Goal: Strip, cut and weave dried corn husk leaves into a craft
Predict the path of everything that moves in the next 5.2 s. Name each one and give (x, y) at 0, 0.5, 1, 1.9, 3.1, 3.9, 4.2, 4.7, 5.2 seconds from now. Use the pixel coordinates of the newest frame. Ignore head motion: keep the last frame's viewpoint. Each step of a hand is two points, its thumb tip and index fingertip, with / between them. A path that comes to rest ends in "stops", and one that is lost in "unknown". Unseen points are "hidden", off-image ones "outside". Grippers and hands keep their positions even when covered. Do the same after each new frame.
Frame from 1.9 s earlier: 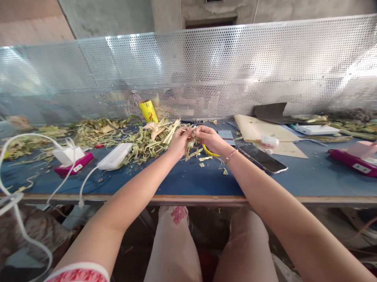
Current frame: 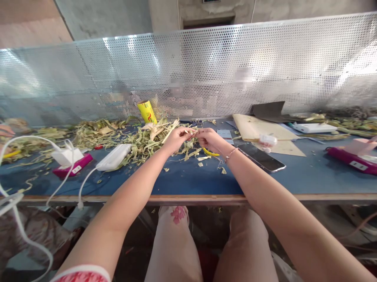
dried corn husk strip: (192, 136) (192, 136) (190, 135) (192, 136) (200, 143) (204, 145) (204, 145) (188, 136) (193, 137)
left hand: (194, 135)/(195, 131) (196, 134)/(192, 133) (194, 131)/(183, 128) (193, 132)/(191, 136) (199, 139)/(196, 145) (209, 140)/(199, 148) (211, 143)/(199, 149) (183, 131)/(183, 135) (192, 135)/(192, 134)
right hand: (193, 136)/(198, 137) (195, 136)/(196, 136) (194, 136)/(194, 134) (193, 137)/(194, 135) (201, 127)/(214, 128) (200, 128)/(215, 128) (200, 130)/(214, 129) (192, 137)/(193, 140) (195, 135)/(197, 139)

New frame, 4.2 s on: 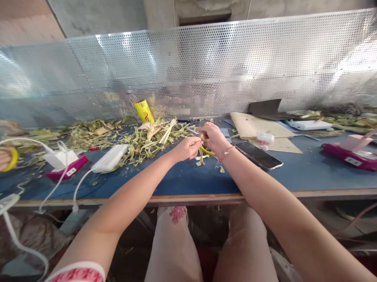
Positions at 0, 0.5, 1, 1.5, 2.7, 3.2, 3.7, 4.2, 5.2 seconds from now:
dried corn husk strip: (201, 144) (185, 135) (190, 136) (187, 137) (187, 144) stops
left hand: (208, 142)/(197, 148) (180, 131)/(181, 135) (189, 134)/(190, 133) (185, 132)/(185, 134) (187, 136)/(187, 136) (190, 137)/(189, 138) (190, 135)/(188, 135) (189, 134)/(187, 135) (191, 131)/(188, 134)
right hand: (198, 129)/(211, 128) (190, 137)/(191, 139) (192, 134)/(194, 138) (192, 135)/(192, 138) (193, 137)/(190, 137) (194, 133)/(191, 131) (193, 134)/(191, 135) (191, 135)/(191, 135) (189, 137)/(191, 134)

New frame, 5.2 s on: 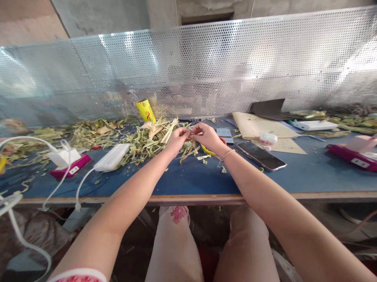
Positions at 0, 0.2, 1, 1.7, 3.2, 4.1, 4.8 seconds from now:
dried corn husk strip: (190, 141) (189, 139) (190, 141) (190, 141) (191, 139) (186, 134) (183, 135)
left hand: (193, 131)/(190, 133) (189, 130)/(189, 132) (190, 132)/(189, 133) (189, 133)/(192, 135) (190, 131)/(191, 134) (183, 129)/(183, 132) (180, 128)/(178, 130)
right hand: (191, 137)/(193, 134) (191, 136)/(191, 134) (191, 135)/(193, 137) (193, 136)/(194, 137) (196, 136)/(193, 135) (193, 137)/(197, 141) (188, 141)/(193, 144)

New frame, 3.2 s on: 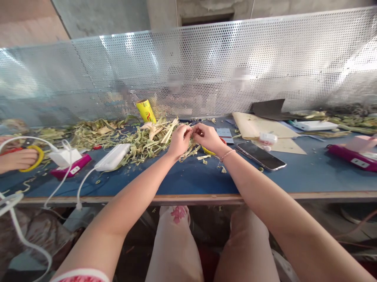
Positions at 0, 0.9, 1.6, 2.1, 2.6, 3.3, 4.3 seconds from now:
dried corn husk strip: (191, 139) (186, 134) (183, 135) (183, 135) (184, 138) (183, 139) (187, 140)
left hand: (190, 131)/(191, 134) (183, 130)/(183, 132) (180, 128)/(178, 131) (182, 127)/(180, 130) (187, 128)/(186, 131) (182, 129)/(182, 133) (191, 135)/(190, 137)
right hand: (196, 136)/(193, 135) (192, 137)/(196, 141) (187, 141)/(193, 144) (187, 140)/(193, 144) (182, 137)/(188, 146) (184, 141)/(192, 144) (198, 131)/(202, 135)

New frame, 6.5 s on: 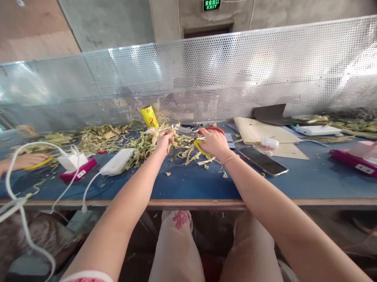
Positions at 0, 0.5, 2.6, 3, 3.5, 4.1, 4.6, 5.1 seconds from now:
scissors with red and yellow handles: (200, 137) (200, 136) (194, 145) (195, 143) stops
right hand: (200, 142)/(199, 131) (201, 141)/(198, 131) (194, 148)/(198, 146) (195, 147)/(197, 141) (194, 146)/(197, 140) (195, 147)/(198, 141) (196, 143)/(202, 139) (192, 147)/(198, 141)

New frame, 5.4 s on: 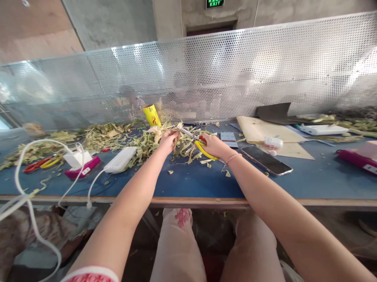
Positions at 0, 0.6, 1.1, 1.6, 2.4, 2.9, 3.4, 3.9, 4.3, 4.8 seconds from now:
scissors with red and yellow handles: (198, 140) (199, 141) (198, 140) (198, 139) (200, 138) (199, 136) (199, 136) (201, 136) (201, 135) (205, 134)
right hand: (195, 145)/(200, 141) (194, 144)/(200, 145) (195, 143)/(201, 141) (194, 142)/(202, 145) (195, 143)/(200, 139) (196, 144)/(198, 134) (197, 144)/(198, 134) (202, 143)/(200, 131) (200, 142)/(201, 134) (202, 139)/(206, 132)

